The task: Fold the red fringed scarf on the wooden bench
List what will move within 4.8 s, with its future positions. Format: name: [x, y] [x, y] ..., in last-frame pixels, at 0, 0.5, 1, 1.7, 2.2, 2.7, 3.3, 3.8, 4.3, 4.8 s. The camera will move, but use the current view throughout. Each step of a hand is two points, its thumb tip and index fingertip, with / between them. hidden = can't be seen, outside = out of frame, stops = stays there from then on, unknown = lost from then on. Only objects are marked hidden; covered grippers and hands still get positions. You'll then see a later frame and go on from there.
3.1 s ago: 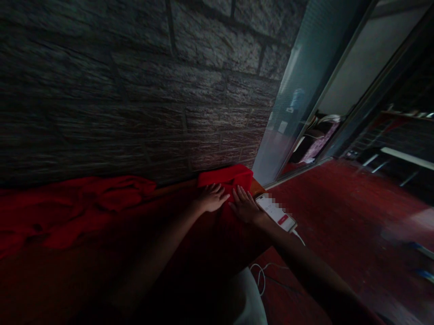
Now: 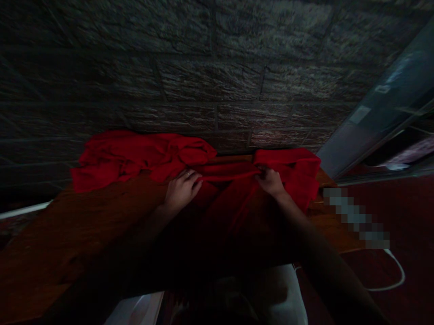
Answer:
red fringed scarf: [241, 188] [243, 188] [242, 189] [242, 188] [243, 190] [246, 185] [246, 183] [242, 184] [246, 181] [264, 183]
left hand: [201, 181]/[202, 178] [203, 184]/[201, 176] [204, 184]/[205, 175] [204, 183]/[202, 175] [214, 178]/[221, 170] [220, 181]/[223, 171] [212, 176]/[215, 166] [202, 188]/[206, 173] [203, 187]/[203, 171] [272, 183]/[276, 177]
right hand: [256, 176]/[255, 169] [251, 179]/[254, 173] [249, 186]/[256, 168] [250, 176]/[249, 162] [249, 174]/[242, 164] [246, 178]/[240, 166] [244, 177]/[242, 163] [240, 179]/[242, 167] [276, 197]/[273, 181] [292, 193]/[296, 178]

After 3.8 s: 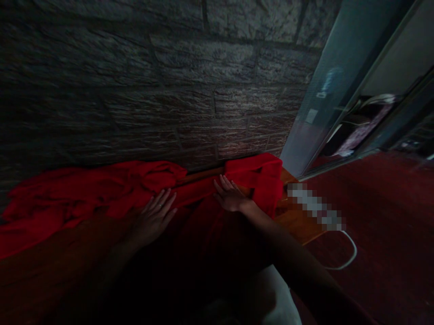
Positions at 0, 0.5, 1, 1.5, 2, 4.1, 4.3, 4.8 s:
red fringed scarf: [216, 199] [217, 195] [237, 193] [241, 193] [244, 191] [246, 184] stops
left hand: [174, 212]/[177, 196] [174, 211]/[174, 194] [243, 191]/[246, 184] [254, 186]/[264, 182] [251, 180]/[257, 173] [245, 163]/[246, 163] [244, 162]/[245, 160] [240, 162]/[242, 157]
right hand: [213, 195]/[214, 181] [245, 206]/[242, 190] [262, 197]/[263, 182] [263, 197]/[266, 182] [264, 197]/[266, 182] [269, 165]/[263, 153] [258, 167]/[253, 151] [263, 159]/[258, 151]

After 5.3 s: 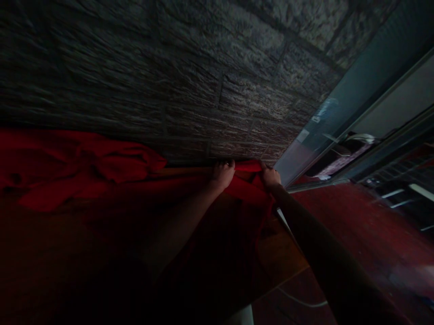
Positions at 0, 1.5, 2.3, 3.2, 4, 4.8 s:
right hand: [262, 170]/[260, 160] [241, 171]/[236, 154] [245, 172]/[242, 156] [246, 172]/[237, 162] [241, 172]/[234, 160] [242, 173]/[232, 160]

